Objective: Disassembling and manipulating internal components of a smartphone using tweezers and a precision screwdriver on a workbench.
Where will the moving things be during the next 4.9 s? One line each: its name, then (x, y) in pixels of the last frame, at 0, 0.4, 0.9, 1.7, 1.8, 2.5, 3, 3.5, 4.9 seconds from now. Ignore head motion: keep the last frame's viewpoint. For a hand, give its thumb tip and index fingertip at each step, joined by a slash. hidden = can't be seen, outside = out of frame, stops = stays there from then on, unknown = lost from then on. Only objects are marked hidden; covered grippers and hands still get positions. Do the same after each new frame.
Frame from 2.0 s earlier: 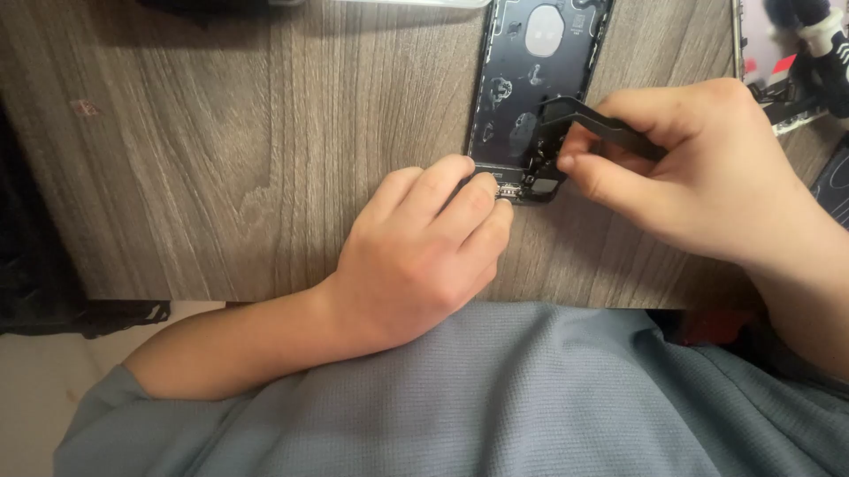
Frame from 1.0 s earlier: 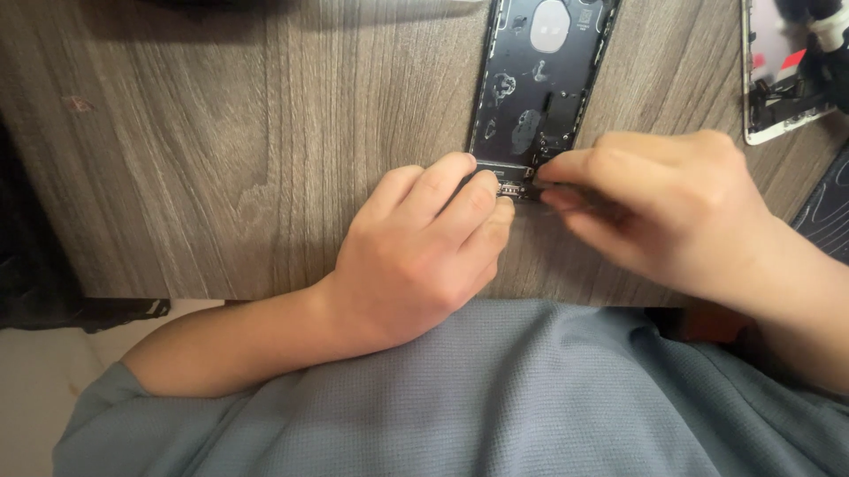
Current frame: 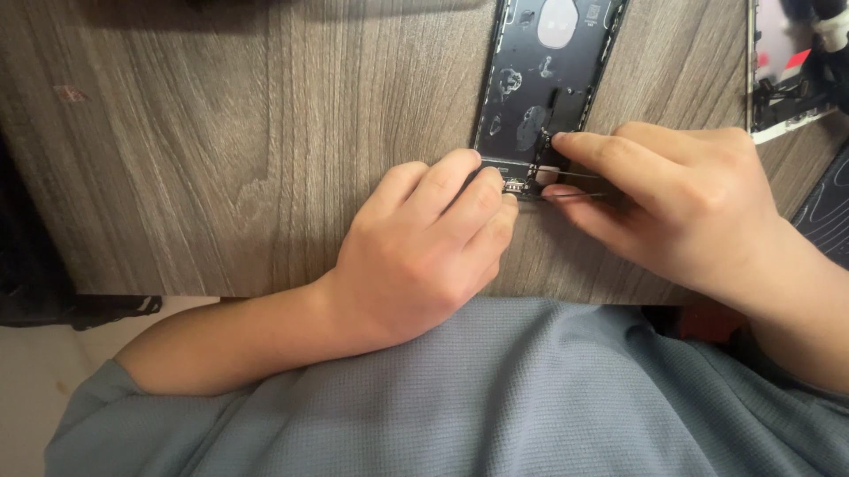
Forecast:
black curved tweezers: (604, 187) (605, 186) (609, 187) (612, 157) (610, 151) (613, 121) stops
left hand: (504, 210)/(501, 204) (507, 210)/(505, 201) (506, 204)/(507, 200) (504, 210)/(512, 199) stops
right hand: (555, 184)/(564, 140) (565, 179)/(557, 150) (566, 186)/(556, 152) (563, 168)/(574, 139) (561, 165)/(578, 137) (575, 149)/(598, 161) (574, 148)/(598, 162) (574, 150)/(591, 164) (566, 142)/(582, 152)

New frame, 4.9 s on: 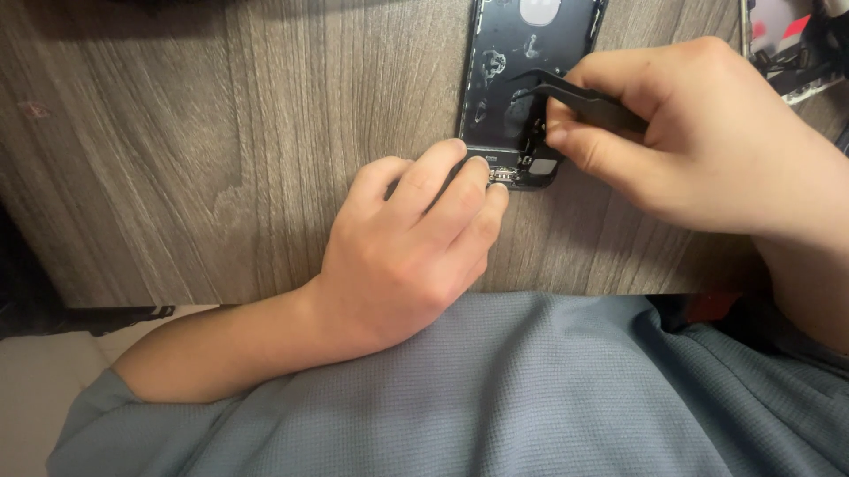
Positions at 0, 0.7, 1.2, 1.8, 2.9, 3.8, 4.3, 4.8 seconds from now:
black phone housing: (528, 57) (537, 60) (539, 61) (548, 61) stops
black curved tweezers: (593, 106) (592, 117) (596, 137) (595, 141) (599, 151) (636, 130) (579, 184) (577, 186)
left hand: (478, 208)/(495, 188) (479, 208)/(494, 189) (485, 208)/(495, 190) (498, 202)/(502, 195) (504, 201)/(517, 183) (494, 211)/(502, 188) stops
right hand: (548, 128)/(566, 137) (549, 134)/(609, 149) (549, 152)/(567, 131) (551, 158)/(571, 148) (553, 171)/(568, 154) (604, 155)/(608, 93) (596, 187)/(599, 179) (595, 188)/(598, 183)

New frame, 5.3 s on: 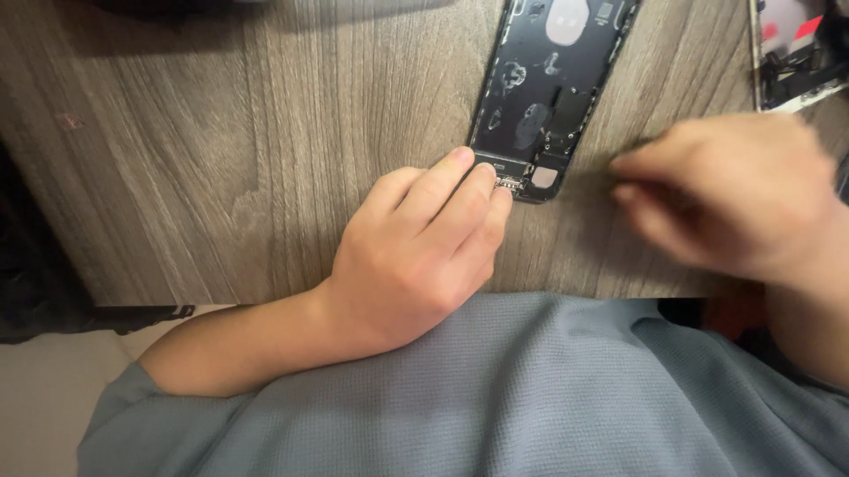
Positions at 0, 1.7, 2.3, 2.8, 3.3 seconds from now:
black phone housing: (549, 72) (526, 57) (524, 61) stops
left hand: (491, 216)/(503, 195) (484, 213)/(541, 194) (489, 212)/(523, 194) (493, 212)/(523, 192) (482, 207)/(514, 193)

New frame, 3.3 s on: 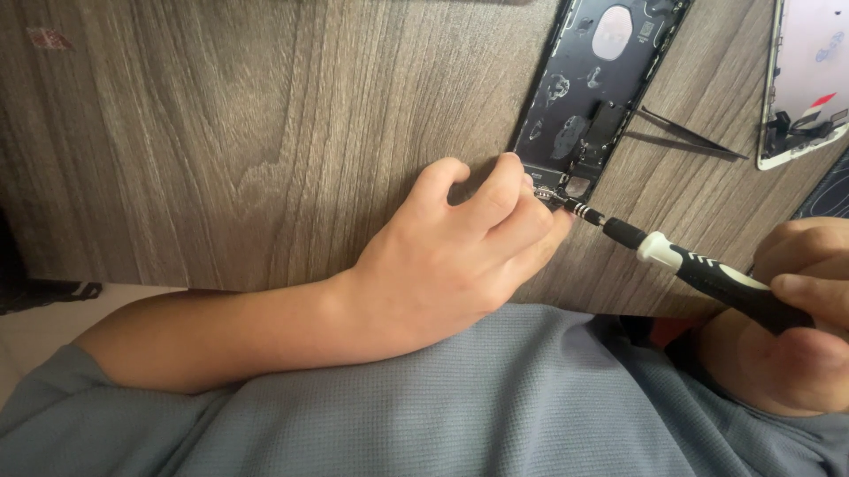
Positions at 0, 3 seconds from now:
black and white precision screwdriver: (685, 262) (661, 258)
left hand: (523, 214)/(552, 204) (524, 213)/(524, 212)
right hand: (831, 349)/(782, 295) (786, 301)/(743, 317)

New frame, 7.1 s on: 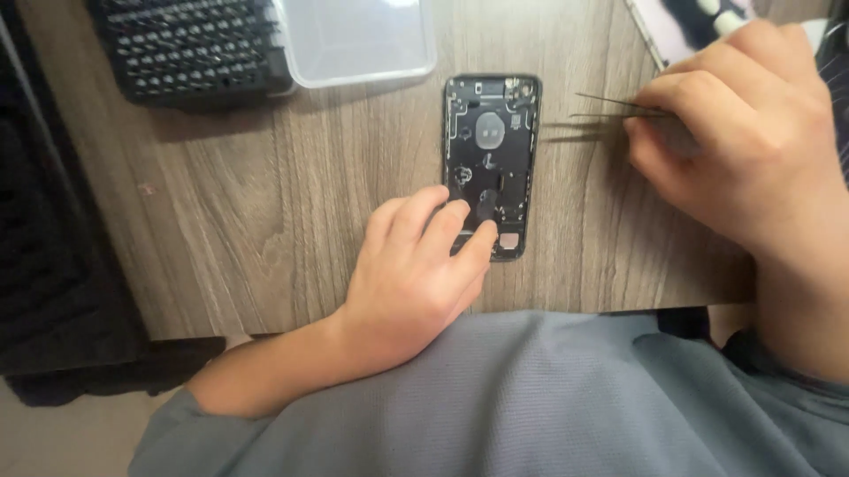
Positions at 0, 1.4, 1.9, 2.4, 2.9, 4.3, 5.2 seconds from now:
black phone housing: (490, 166) (496, 191) (513, 208) (513, 208) (513, 208) (511, 182) (518, 224)
black curved tweezers: (643, 110) outside outside outside outside (684, 183) (685, 229)
phone logic board: hidden outside outside outside outside (627, 138) (612, 203)
left hand: (472, 244)/(486, 228) (478, 266)/(475, 250) (525, 168)/(516, 97) (610, 19)/outside (602, 18)/outside (493, 172)/(505, 115) (490, 192)/(473, 183)
right hand: (637, 97)/(652, 104) outside outside outside outside (685, 188)/(680, 189) (682, 228)/(684, 251)

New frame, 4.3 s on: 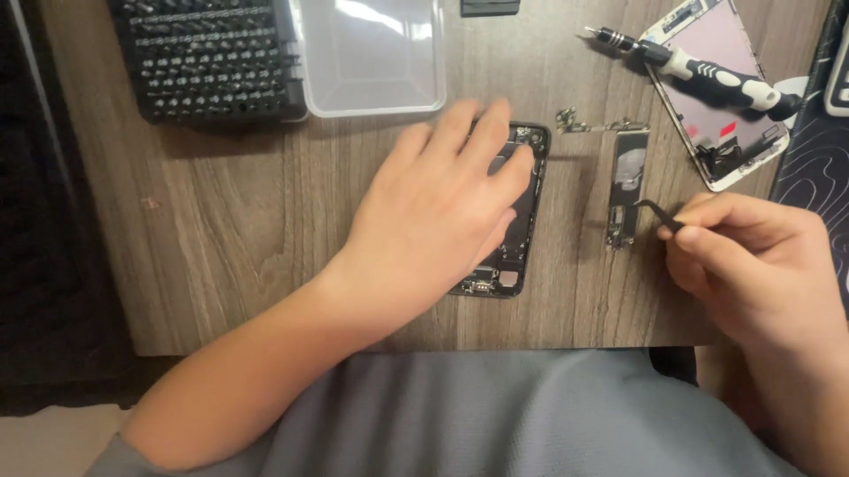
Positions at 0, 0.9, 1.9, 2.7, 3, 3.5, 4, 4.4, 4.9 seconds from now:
black phone housing: (515, 219) (520, 260) (502, 266) (500, 267) (502, 265) (506, 263) (510, 259) (550, 284) (572, 276)
black curved tweezers: (677, 227) (675, 270) (614, 261) (600, 256) (604, 256) (608, 286) (600, 253) (678, 239) (658, 297)
phone logic board: (626, 183) (611, 244) (548, 249) (539, 251) (538, 250) (545, 258) stops
left hand: (497, 207)/(511, 156) (493, 226)/(478, 217) (457, 263)/(458, 234) (462, 261)/(456, 225) (463, 261)/(455, 228) (423, 260)/(442, 235) (443, 263)/(442, 232) (544, 215)/(528, 231) (568, 211)/(538, 238)
right hand: (679, 233)/(674, 234) (675, 271)/(677, 293) (623, 262)/(616, 275) (606, 258)/(603, 273) (611, 263)/(608, 264) (601, 280)/(605, 272) (589, 257)/(593, 238) (637, 236)/(632, 222) (635, 278)/(630, 271)

